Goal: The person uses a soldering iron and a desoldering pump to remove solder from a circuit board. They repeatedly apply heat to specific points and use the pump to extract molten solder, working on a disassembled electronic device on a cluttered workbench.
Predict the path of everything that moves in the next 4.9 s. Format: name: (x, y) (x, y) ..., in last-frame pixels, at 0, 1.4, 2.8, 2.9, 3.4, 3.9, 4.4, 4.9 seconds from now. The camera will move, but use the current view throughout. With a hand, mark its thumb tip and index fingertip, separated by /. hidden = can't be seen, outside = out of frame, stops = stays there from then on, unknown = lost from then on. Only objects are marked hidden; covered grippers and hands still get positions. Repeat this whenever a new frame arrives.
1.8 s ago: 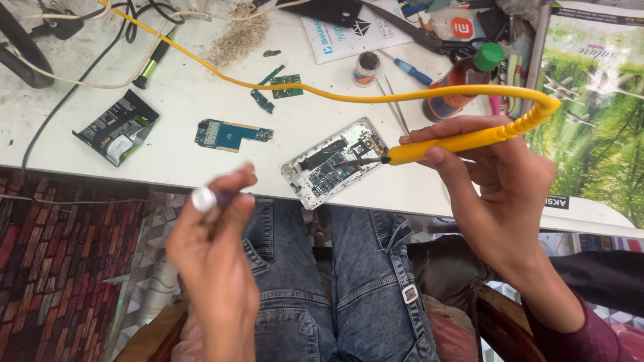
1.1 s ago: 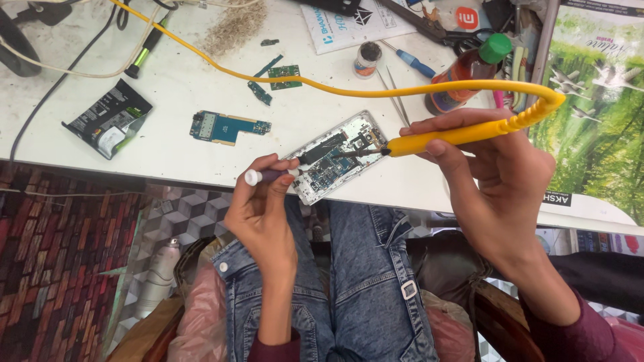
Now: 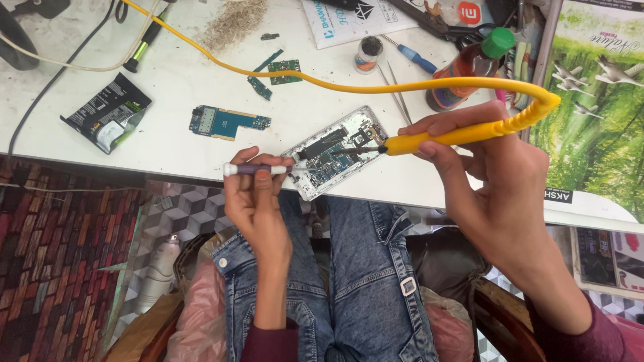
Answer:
yellow soldering iron: (448, 138) (447, 136) (446, 132) (447, 133) (442, 138) (492, 109) (432, 32) (453, 26)
purple and white precision screwdriver: (258, 170) (263, 173) (260, 156) (258, 156) (258, 157) (267, 158) (263, 158) (259, 156)
small white flux jar: (368, 54) (368, 54) (368, 54) (368, 54) (368, 54) (368, 54) (368, 54) (353, 65)
left hand: (264, 166)/(256, 148) (271, 167)/(275, 161) (276, 161)/(231, 145) (274, 162)/(227, 147) (276, 162)/(229, 147) (279, 164)/(238, 144) (279, 164)/(234, 145) (277, 161)/(229, 141)
right hand: (428, 142)/(438, 121) (426, 135)/(440, 114) (429, 135)/(444, 119) (429, 137)/(443, 123) (425, 145)/(436, 125) (475, 113)/(484, 96) (422, 37)/(430, 24) (466, 38)/(474, 10)

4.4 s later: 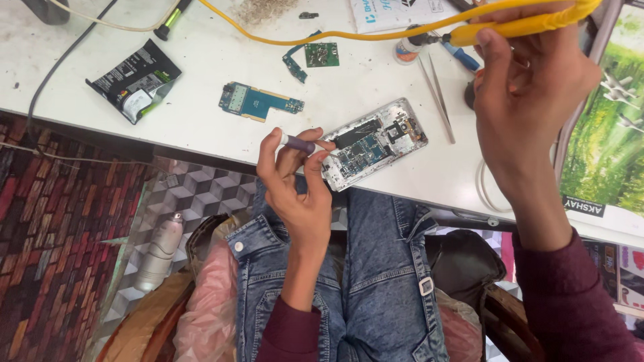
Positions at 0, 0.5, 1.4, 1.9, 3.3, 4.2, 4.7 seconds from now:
yellow soldering iron: (503, 29) (526, 25) (595, 104) (548, 121) (535, 168) (503, 195) (524, 185)
purple and white precision screwdriver: (302, 145) (298, 142) (305, 149) (308, 151) (309, 154) (317, 155) (316, 155)
small white flux jar: (408, 47) (400, 57) (399, 83) stops
left hand: (315, 152)/(276, 129) (314, 150)/(271, 125) (318, 155)/(279, 133) (320, 157)/(284, 136) (322, 158)/(288, 144) (330, 160)/(300, 141) (329, 160)/(299, 141)
right hand: (490, 34)/(502, 21) (539, 39)/(554, 10) (634, 112)/(614, 100) (554, 112)/(563, 103) (519, 164)/(539, 150) (474, 196)/(492, 181) (500, 188)/(519, 166)

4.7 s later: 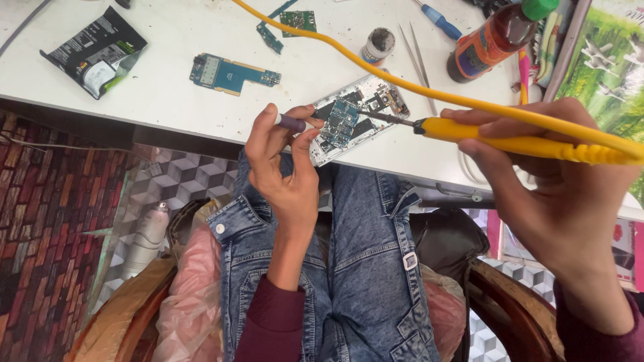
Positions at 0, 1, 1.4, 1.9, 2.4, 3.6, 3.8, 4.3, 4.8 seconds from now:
yellow soldering iron: (498, 140) (489, 154) (501, 138) (507, 127) (504, 127) (493, 128) (486, 127) (507, 99) (503, 97)
purple and white precision screwdriver: (293, 124) (286, 121) (290, 120) (304, 124) (304, 124) (309, 124) stops
left hand: (308, 130)/(273, 107) (301, 127)/(263, 107) (304, 126)/(271, 107) (312, 126)/(290, 107) (313, 127)/(288, 107) (316, 128)/(296, 107) stops
right hand: (475, 145)/(493, 121) (468, 157)/(487, 138) (483, 144)/(509, 124) (493, 130)/(523, 111) (493, 126)/(523, 108) (473, 127)/(505, 105) (465, 133)/(492, 109) (492, 98)/(502, 92) (495, 93)/(502, 84)

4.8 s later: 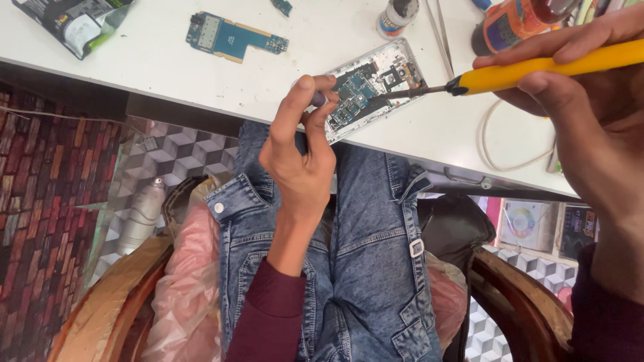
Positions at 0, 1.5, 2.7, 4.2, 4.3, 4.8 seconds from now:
yellow soldering iron: (543, 70) (540, 5) (550, 60) (550, 62) (549, 62) (544, 67)
left hand: (323, 105)/(303, 79) (319, 104)/(298, 84) (313, 108)/(305, 90) (321, 110)/(319, 84) (321, 109)/(319, 86) (318, 107)/(312, 87)
right hand: (535, 66)/(546, 55) (525, 47)/(543, 13) (557, 54)/(584, 38) (555, 67)/(567, 45) (556, 66)/(568, 45) (553, 67)/(565, 52)

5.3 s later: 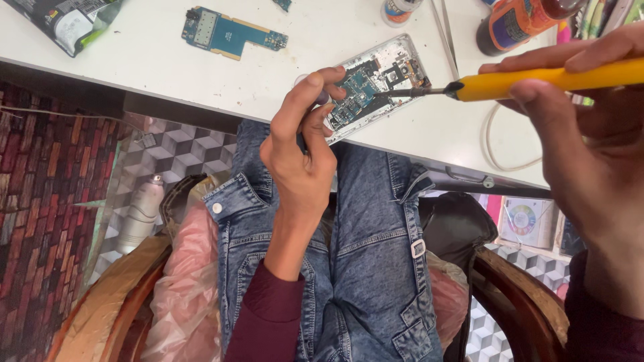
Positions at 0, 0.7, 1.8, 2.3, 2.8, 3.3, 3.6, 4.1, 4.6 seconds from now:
yellow soldering iron: (548, 81) (525, 119) (526, 116) (530, 108) (548, 74) (549, 66) (543, 82) (523, 124) (488, 129)
purple and white precision screwdriver: (322, 97) (326, 99) (324, 98) (319, 98) (322, 99) (309, 92) stops
left hand: (316, 104)/(311, 83) (318, 107)/(317, 85) (320, 106)/(314, 87) (316, 107)/(303, 90) (318, 105)/(301, 86) (313, 101)/(289, 84) (314, 103)/(290, 83) (313, 106)/(288, 87) (314, 105)/(286, 81)
right hand: (526, 79)/(559, 65) (493, 117)/(530, 87) (493, 116)/(527, 90) (501, 109)/(539, 77) (533, 68)/(510, 62) (542, 61)/(510, 61) (515, 88)/(512, 64) (476, 135)/(501, 99) (451, 133)/(468, 113)

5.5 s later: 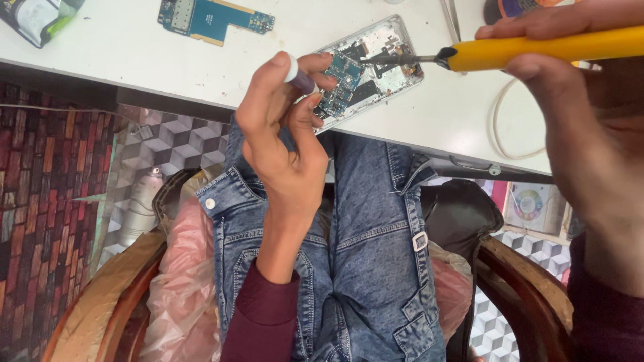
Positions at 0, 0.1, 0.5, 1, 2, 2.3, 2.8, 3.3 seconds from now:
yellow soldering iron: (548, 50) (554, 52) outside outside (550, 61) (539, 60) (530, 66) (515, 103)
purple and white precision screwdriver: (303, 80) (300, 79) (297, 79) (299, 84) (294, 80) stops
left hand: (303, 91)/(281, 69) (303, 89)/(278, 69) (299, 89)/(273, 67) (300, 93)/(280, 76) (297, 89)/(273, 72) (298, 88)/(271, 72) (298, 88)/(271, 72) (298, 87)/(264, 70)
right hand: (522, 48)/(516, 43) (536, 57)/(534, 43) (608, 43)/(582, 40) (580, 44)/(558, 30) (572, 60)/(552, 51) (543, 65)/(544, 47) (519, 67)/(534, 56) (482, 105)/(515, 77)

